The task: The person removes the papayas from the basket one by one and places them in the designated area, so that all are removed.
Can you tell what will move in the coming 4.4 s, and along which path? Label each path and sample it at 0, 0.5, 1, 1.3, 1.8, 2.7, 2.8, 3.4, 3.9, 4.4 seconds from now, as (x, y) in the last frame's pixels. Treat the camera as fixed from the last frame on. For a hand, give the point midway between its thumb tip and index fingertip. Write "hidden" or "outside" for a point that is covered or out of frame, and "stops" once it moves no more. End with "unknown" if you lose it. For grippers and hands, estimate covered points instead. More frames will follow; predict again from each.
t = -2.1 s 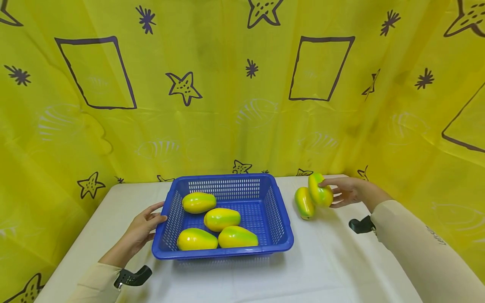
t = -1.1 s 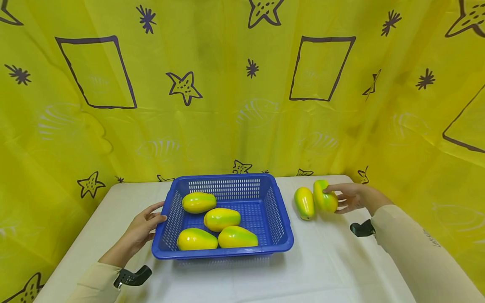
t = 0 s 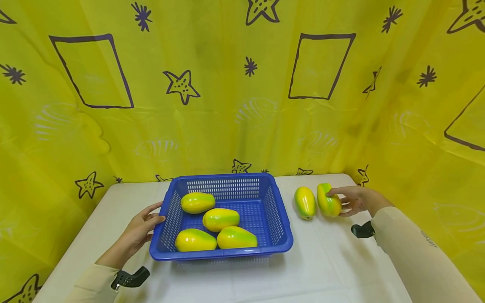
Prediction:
right hand: (336, 196) (337, 196) (337, 199) (336, 201) (337, 200) (338, 198) (338, 197) (335, 186) (313, 179) (284, 191)

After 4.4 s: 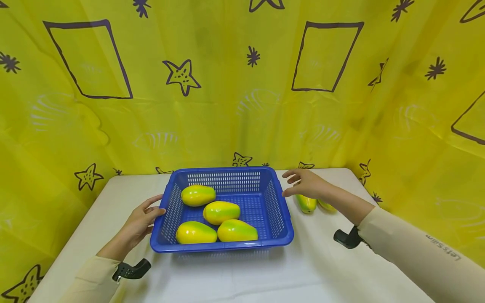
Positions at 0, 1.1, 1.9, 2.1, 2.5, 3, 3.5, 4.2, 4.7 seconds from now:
right hand: (286, 186) (247, 214) (239, 224) (237, 226) (236, 227) (236, 230) (237, 231) (237, 232) (238, 227)

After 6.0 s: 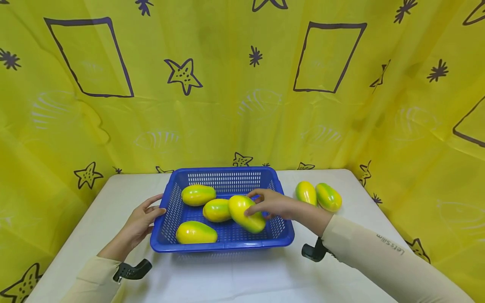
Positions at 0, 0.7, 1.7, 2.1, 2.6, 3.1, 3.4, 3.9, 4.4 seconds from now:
yellow-green papaya: (247, 214) (253, 210) (272, 200) (284, 197) (298, 191) (313, 185) (321, 184) (336, 181) (349, 183)
right hand: (249, 207) (256, 202) (277, 192) (288, 188) (304, 183) (320, 177) (329, 176) (344, 175) (361, 178)

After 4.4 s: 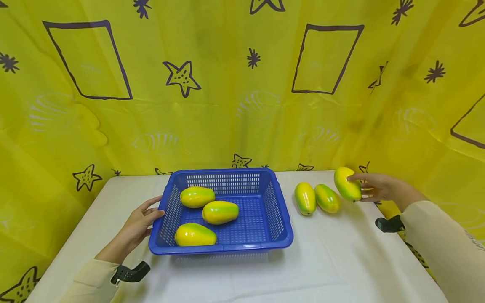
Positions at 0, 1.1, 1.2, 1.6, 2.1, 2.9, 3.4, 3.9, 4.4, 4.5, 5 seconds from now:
yellow-green papaya: (348, 184) (353, 196) (353, 197) (350, 197) stops
right hand: (360, 179) (363, 192) (362, 192) (360, 191) (358, 193) (360, 192) (360, 189) (351, 176) (314, 170) (307, 170) (271, 174)

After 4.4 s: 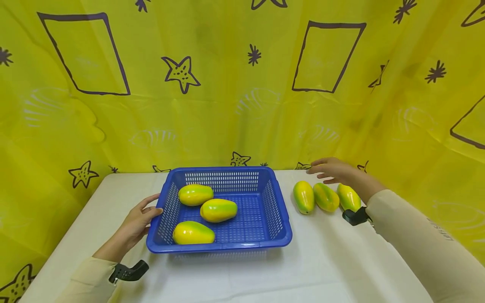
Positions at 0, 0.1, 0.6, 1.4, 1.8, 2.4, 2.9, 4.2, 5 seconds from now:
right hand: (313, 169) (306, 169) (270, 172) (232, 189) (226, 193) (219, 202) (217, 206) (217, 211) (221, 205)

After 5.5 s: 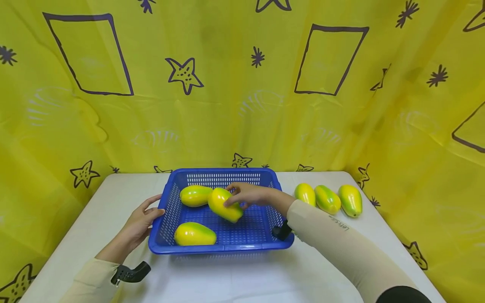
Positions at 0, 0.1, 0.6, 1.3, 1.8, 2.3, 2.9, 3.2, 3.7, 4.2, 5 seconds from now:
yellow-green papaya: (225, 205) (226, 205) (232, 203) (247, 204) (260, 204) (271, 206) (280, 210) (288, 212) (300, 216) (304, 219) (312, 225)
right hand: (227, 200) (228, 200) (237, 198) (251, 199) (265, 198) (276, 199) (287, 203) (294, 205) (307, 210) (311, 212) (320, 220)

